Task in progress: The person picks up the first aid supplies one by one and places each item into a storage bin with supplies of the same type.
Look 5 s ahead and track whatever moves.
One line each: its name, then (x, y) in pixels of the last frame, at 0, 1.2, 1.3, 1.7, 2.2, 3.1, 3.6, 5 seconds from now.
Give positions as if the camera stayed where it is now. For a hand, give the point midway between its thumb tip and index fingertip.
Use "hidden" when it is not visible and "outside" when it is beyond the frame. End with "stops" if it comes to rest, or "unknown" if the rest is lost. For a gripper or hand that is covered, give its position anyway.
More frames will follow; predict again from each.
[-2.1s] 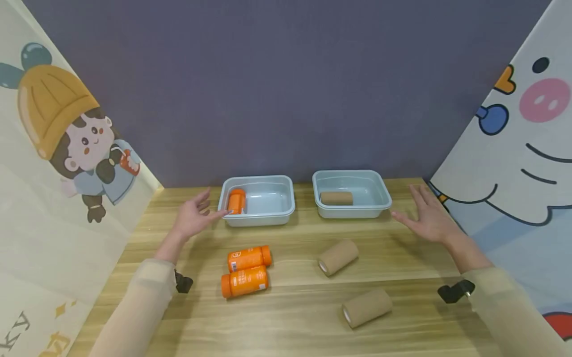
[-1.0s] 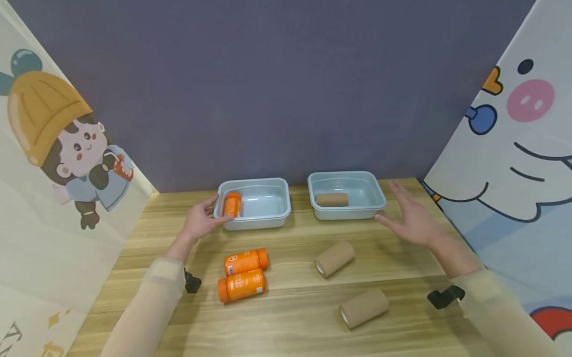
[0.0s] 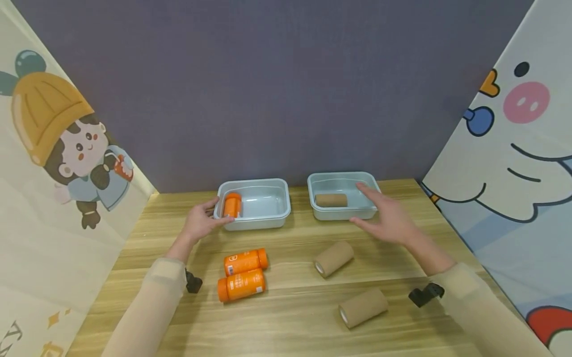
right hand: (358, 202) (299, 216) (296, 216) (288, 221) (283, 226) (271, 235) (265, 239) (251, 253)

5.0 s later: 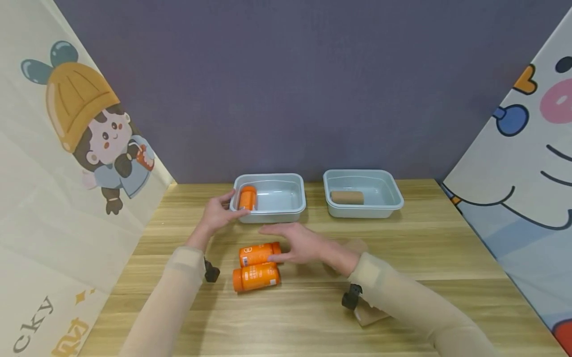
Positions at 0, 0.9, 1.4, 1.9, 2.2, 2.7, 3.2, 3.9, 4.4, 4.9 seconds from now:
orange supplement bottle: (259, 254) (259, 254) (259, 254) (259, 254) (259, 254) (260, 255) (261, 250) (266, 238) (270, 220) (269, 204)
right hand: (265, 247) (259, 251) (257, 253) (255, 256) (255, 255) (257, 255) (259, 249) (263, 236) (268, 219) (267, 203)

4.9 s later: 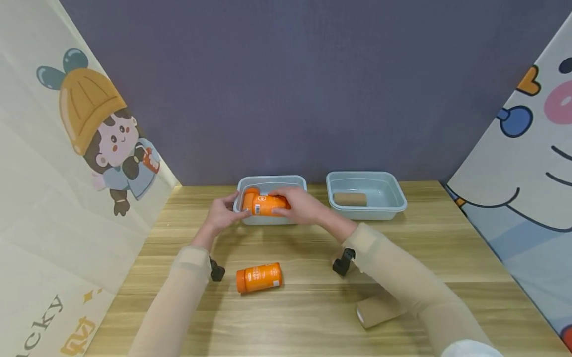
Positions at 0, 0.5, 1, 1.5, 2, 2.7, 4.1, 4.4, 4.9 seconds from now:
orange supplement bottle: (273, 205) (273, 197) (273, 193) (274, 191) (274, 190) (274, 191) (276, 196) stops
right hand: (271, 205) (272, 196) (272, 192) (272, 190) (273, 188) (272, 191) (274, 194) (275, 195) (278, 188)

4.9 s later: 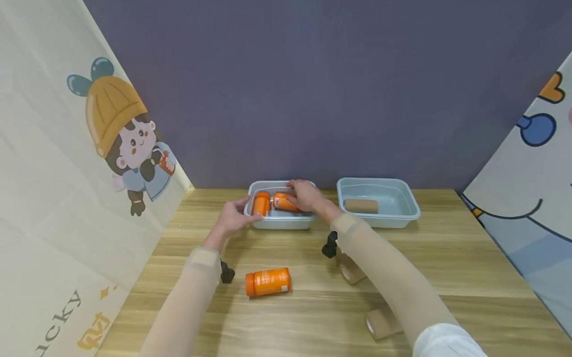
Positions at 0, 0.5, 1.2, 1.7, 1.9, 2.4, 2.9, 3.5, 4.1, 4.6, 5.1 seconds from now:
right hand: (288, 192) (288, 192) (286, 193) (282, 195) (281, 197) (277, 200) (275, 203) (272, 209) (269, 215) (268, 220) (266, 226)

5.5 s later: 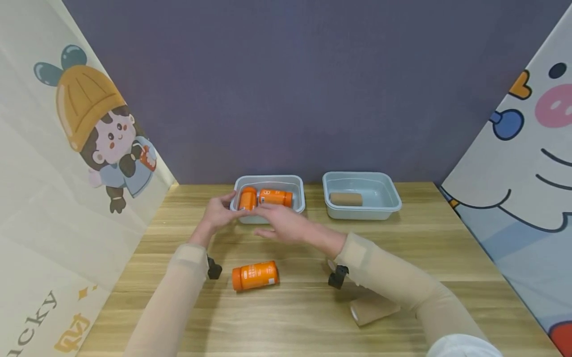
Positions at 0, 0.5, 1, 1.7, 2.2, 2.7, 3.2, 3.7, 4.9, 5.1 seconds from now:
right hand: (250, 224) (248, 233) (250, 243) (248, 255) (248, 261) (248, 265) (248, 266) (249, 268) (250, 280) (250, 281)

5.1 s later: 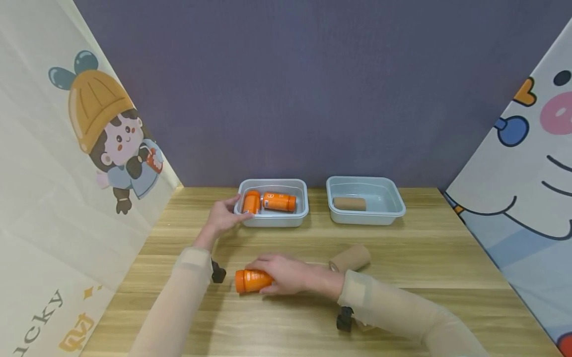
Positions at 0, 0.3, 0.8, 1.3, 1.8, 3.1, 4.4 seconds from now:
orange supplement bottle: (258, 280) (258, 279) (264, 262) (269, 245) (270, 239) (273, 228) (277, 209)
right hand: (253, 284) (254, 283) (260, 264) (266, 247) (268, 243) (271, 231) (275, 211)

